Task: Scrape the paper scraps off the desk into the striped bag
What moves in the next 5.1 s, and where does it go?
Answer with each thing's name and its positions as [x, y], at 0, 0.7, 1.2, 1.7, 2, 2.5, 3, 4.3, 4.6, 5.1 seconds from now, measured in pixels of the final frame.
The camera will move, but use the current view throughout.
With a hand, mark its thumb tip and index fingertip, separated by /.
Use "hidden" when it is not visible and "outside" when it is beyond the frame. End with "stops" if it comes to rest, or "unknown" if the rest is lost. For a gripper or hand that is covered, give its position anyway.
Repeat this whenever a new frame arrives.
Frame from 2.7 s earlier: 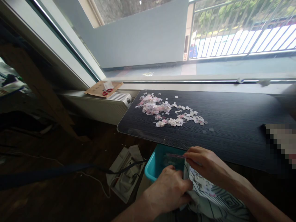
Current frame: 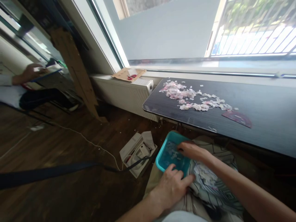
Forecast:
striped bag: [214, 176] [213, 173] [213, 173] [213, 173] [213, 173] [213, 173] [213, 173] [213, 173] [213, 173] [219, 172]
left hand: [187, 187]/[192, 179] [160, 172]/[166, 168] [160, 172]/[166, 168] [162, 171]/[167, 169] [161, 170]/[166, 168] [160, 169]/[166, 167] [161, 170]/[166, 167] [160, 170]/[165, 168] [161, 170]/[167, 163] [192, 188]/[193, 175]
right hand: [181, 150]/[178, 153] [176, 156]/[173, 156] [179, 152]/[177, 154] [178, 156]/[177, 158] [172, 154]/[173, 157] [208, 159]/[217, 167] [184, 154]/[181, 156] [171, 159]/[172, 161] [197, 151]/[198, 155] [242, 130]/[238, 128]

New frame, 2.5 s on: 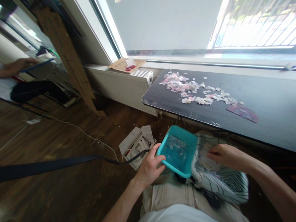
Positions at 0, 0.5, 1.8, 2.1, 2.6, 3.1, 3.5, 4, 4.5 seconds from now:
pink plastic protractor: [242, 112] [242, 112] [242, 112] [242, 112] [242, 112] [237, 108] [250, 100] [243, 100] [243, 102]
teal plastic tub: [178, 151] [178, 150] [177, 151] [178, 150] [175, 146] [170, 136] [171, 133] stops
striped bag: [219, 170] [219, 170] [219, 170] [219, 170] [222, 167] [220, 152] [221, 145] [227, 142] [226, 140]
left hand: [161, 163]/[166, 162] [161, 164]/[167, 161] [160, 164]/[166, 162] [162, 164]/[168, 157] [193, 182]/[193, 169] [183, 161]/[183, 161] [181, 157]/[185, 157] stops
right hand: [209, 153]/[218, 161] [185, 148]/[182, 150] [172, 153]/[173, 156] [198, 146]/[199, 149] [247, 125]/[243, 122] [241, 113]/[243, 105] [254, 105]/[250, 106] [253, 103]/[246, 103] [247, 105]/[243, 103]

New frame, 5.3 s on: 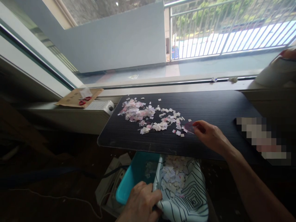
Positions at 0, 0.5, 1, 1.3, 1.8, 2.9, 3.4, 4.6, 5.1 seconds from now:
pink plastic protractor: [189, 127] [188, 128] [191, 122] [193, 123] [183, 131] [187, 142] [189, 155] [185, 123] [179, 130]
striped bag: [181, 187] [181, 188] [184, 186] [186, 187] [187, 188] [184, 185] [185, 186] [182, 183] [178, 184]
left hand: [152, 207]/[157, 207] [152, 209]/[156, 209] [156, 207]/[158, 207] [159, 206]/[160, 205] [164, 201]/[161, 203] [161, 199]/[160, 201] [163, 198]/[162, 200] [161, 205]/[158, 202] unknown
right hand: [194, 130]/[191, 127] [195, 130]/[193, 127] [198, 124]/[196, 121] [200, 124]/[196, 122] [193, 134]/[187, 132] [191, 142]/[184, 142] [199, 155]/[192, 154] [191, 124]/[187, 122] [184, 131]/[179, 130]

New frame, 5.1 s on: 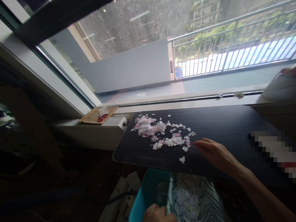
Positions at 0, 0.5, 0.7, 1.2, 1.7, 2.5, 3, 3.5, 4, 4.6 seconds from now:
pink plastic protractor: [193, 145] [186, 139] [191, 138] [192, 148] [197, 149] [186, 150] [194, 148] [202, 151] [201, 146] [203, 166]
striped bag: [199, 209] [195, 210] [194, 211] [192, 211] [194, 211] [197, 212] [198, 212] [203, 215] [203, 214] [202, 212]
right hand: [198, 147]/[192, 145] [190, 140]/[187, 140] [193, 142]/[191, 142] [199, 148]/[196, 147] [204, 151]/[201, 151] [193, 152]/[191, 154] [199, 152]/[196, 152] [210, 151]/[207, 152] [208, 148]/[205, 149] [211, 165]/[206, 166]

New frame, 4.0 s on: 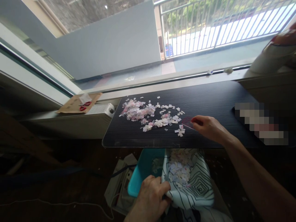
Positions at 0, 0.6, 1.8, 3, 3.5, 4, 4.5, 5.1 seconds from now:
pink plastic protractor: [188, 123] [190, 141] [173, 127] [178, 125] [180, 123] [175, 122] [168, 135] [165, 142]
teal plastic tub: [148, 168] [147, 168] [152, 167] [153, 168] [153, 167] [154, 166] stops
striped bag: [188, 178] [187, 177] [197, 179] [197, 180] [197, 180] [199, 180] stops
left hand: [164, 196]/[167, 195] [166, 192]/[167, 192] [177, 198]/[173, 195] [178, 198]/[173, 195] [178, 199]/[173, 195] [180, 198]/[175, 193] stops
right hand: [194, 125]/[192, 126] [197, 139]/[192, 140] [179, 127]/[176, 129] [184, 125]/[181, 126] [184, 123]/[182, 124] [178, 124]/[176, 125] [174, 133]/[172, 136] [171, 144]/[168, 146]

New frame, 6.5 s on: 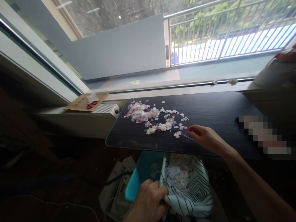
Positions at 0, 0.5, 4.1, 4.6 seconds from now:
pink plastic protractor: [186, 133] [192, 130] [190, 131] [190, 141]
teal plastic tub: [145, 172] [146, 172] [148, 166] [148, 165]
left hand: [163, 203]/[164, 201] [162, 204]/[165, 203] [164, 192]/[163, 188] [161, 191]/[163, 188]
right hand: [193, 131]/[191, 132] [195, 131]/[193, 130] [198, 133]/[195, 133] [198, 138]/[194, 140]

